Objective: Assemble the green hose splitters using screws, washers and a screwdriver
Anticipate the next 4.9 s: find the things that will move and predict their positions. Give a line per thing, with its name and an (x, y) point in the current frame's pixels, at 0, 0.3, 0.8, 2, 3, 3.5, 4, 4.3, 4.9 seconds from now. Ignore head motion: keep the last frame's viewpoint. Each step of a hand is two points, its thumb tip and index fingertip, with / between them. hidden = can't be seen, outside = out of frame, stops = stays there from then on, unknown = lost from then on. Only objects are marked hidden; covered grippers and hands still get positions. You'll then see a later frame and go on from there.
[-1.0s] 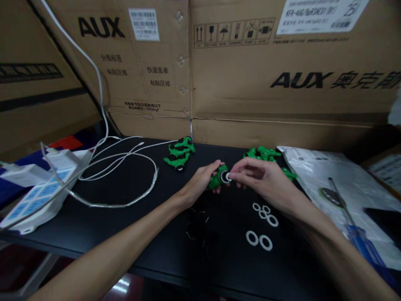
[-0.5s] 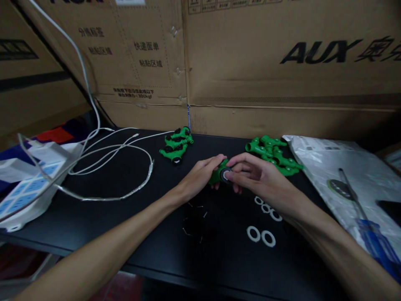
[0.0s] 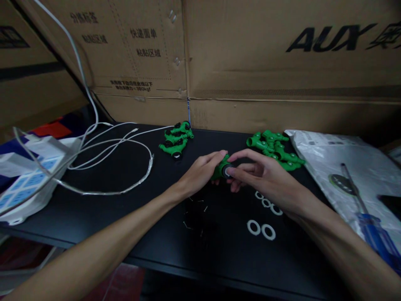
green hose splitter with black collar: (221, 170) (222, 169) (221, 158) (226, 153) (230, 154) (227, 148) stops
small white washer: (227, 171) (227, 171) (228, 163) (237, 155) (235, 152) (233, 151) (236, 156) (236, 158) (233, 154)
left hand: (227, 150)/(232, 161) (225, 152)/(230, 154) (222, 147)/(227, 144) (222, 145)/(227, 148) (228, 150)/(228, 156) (230, 159)/(234, 147) (230, 164)/(227, 146) stops
right hand: (226, 172)/(228, 162) (223, 172)/(228, 164) (227, 165)/(229, 157) (235, 157)/(235, 148) (236, 158)/(237, 148) (239, 156)/(239, 144) (234, 157)/(232, 149) (235, 160)/(235, 155) (234, 163)/(235, 156)

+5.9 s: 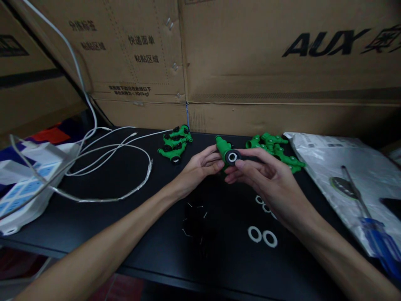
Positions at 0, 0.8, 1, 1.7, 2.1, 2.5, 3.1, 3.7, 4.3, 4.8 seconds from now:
green hose splitter with black collar: (226, 152) (223, 154) (223, 154) (221, 159) (222, 164) (219, 165) stops
small white washer: (232, 157) hidden hidden (221, 158) (227, 163) (231, 171) (232, 174) (229, 171) hidden hidden
left hand: (229, 164)/(231, 146) (222, 150)/(221, 151) (222, 151)/(221, 150) (218, 147)/(224, 156) (222, 148)/(227, 159) (227, 153)/(224, 154) (228, 155)/(223, 156) (228, 154)/(228, 161) (227, 153)/(223, 156) (228, 155)/(226, 155)
right hand: (235, 163)/(233, 155) (238, 159)/(231, 151) (239, 160)/(233, 152) (230, 168)/(225, 155) (232, 165)/(229, 161) (228, 170)/(234, 169) (226, 172)/(233, 177) (226, 170)/(233, 173) (228, 170)/(232, 169) (225, 175)/(231, 175)

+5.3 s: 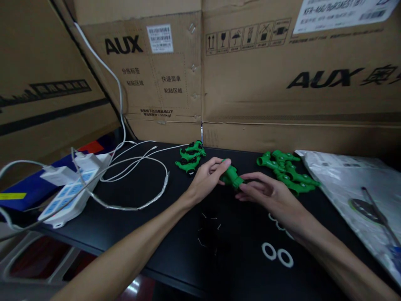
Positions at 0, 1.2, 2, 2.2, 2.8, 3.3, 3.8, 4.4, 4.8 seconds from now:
green hose splitter with black collar: (231, 176) (200, 180) (193, 172) stops
green hose splitter body: (286, 179) (286, 179) (288, 178) (270, 181) (242, 214) (240, 218) (237, 223) (244, 223) (245, 223)
black valve knob: hidden hidden hidden hidden hidden hidden hidden (254, 195) (273, 188)
left hand: (231, 161)/(229, 168) (216, 182)/(220, 181) (234, 176)/(237, 175) (232, 175)/(237, 173) (238, 180)/(244, 178) (232, 171)/(235, 172) (232, 171)/(236, 173) (248, 240)/(247, 214) (247, 231)/(249, 212)
right hand: (238, 185)/(238, 179) (263, 169)/(260, 179) (283, 185)/(279, 169) (265, 192)/(259, 172) (247, 235)/(237, 209) (222, 220)/(216, 223) (231, 206)/(222, 200) (260, 206)/(249, 190) (276, 187)/(273, 187)

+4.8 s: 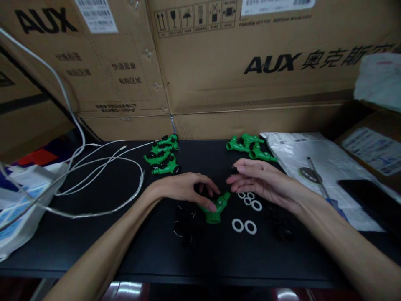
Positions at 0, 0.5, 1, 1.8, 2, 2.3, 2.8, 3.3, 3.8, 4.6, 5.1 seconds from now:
black valve knob: (234, 171) (231, 178) (229, 180) (213, 194) (212, 194) (213, 195) (212, 195) (214, 195) hidden hidden hidden
left hand: (216, 214)/(221, 197) (213, 215)/(220, 199) (212, 213)/(218, 196) (212, 213)/(218, 196) (212, 212)/(217, 196) (212, 213)/(218, 195) (213, 212)/(219, 195) (213, 213)/(219, 195) (213, 213)/(218, 195) (212, 206)/(219, 194) (205, 190)/(216, 187)
right hand: (236, 170)/(235, 171) (231, 176)/(223, 172) (230, 182)/(220, 178) (216, 199)/(214, 198) (216, 198)/(212, 198) (217, 197)/(218, 201) (217, 196)/(220, 203) (222, 202)/(216, 198) unknown

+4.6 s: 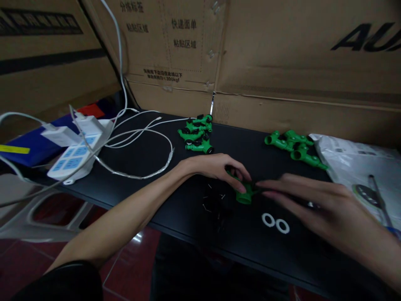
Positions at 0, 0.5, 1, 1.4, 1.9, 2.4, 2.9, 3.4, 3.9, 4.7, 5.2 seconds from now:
green hose splitter body: (244, 192) (239, 190) (237, 186) (236, 184) (235, 181) (244, 191) (244, 191) (244, 192) (243, 191) (245, 189) (245, 188)
left hand: (245, 192)/(250, 184) (237, 176)/(247, 176) (239, 175)/(247, 176) (243, 172)/(247, 176) (246, 167)/(246, 173) (251, 191)/(260, 183) (253, 194)/(260, 184) (252, 194)/(260, 184) (251, 194)/(260, 184) (252, 193)/(260, 183) (254, 191)/(256, 181)
right hand: (268, 199)/(251, 189) (233, 199)/(223, 203) (231, 197)/(220, 200) (231, 197)/(221, 199) (233, 194)/(227, 198) (262, 187)/(262, 185) (257, 185)/(255, 185) (258, 182)/(255, 184) (260, 184)/(257, 185) (294, 188)/(277, 177) outside/(400, 257)

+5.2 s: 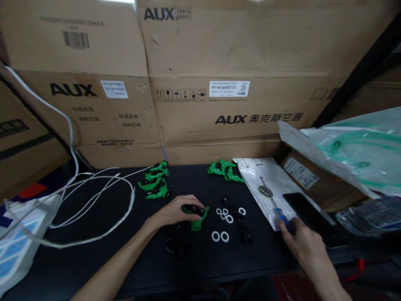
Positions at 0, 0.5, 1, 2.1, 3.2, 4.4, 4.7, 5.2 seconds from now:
blue-handled screwdriver: (278, 212) (288, 188) (212, 172) (214, 168) hidden (203, 179) (205, 178) (210, 178)
left hand: (202, 220)/(205, 210) (201, 222)/(207, 209) (201, 223)/(207, 211) (202, 212)/(206, 209) (202, 211)/(206, 210) (199, 232)/(207, 209) (198, 230)/(207, 209) (199, 228)/(208, 204)
right hand: (281, 217)/(286, 227) (306, 180)/(305, 166) (223, 145)/(212, 157) (223, 141)/(216, 155) unknown

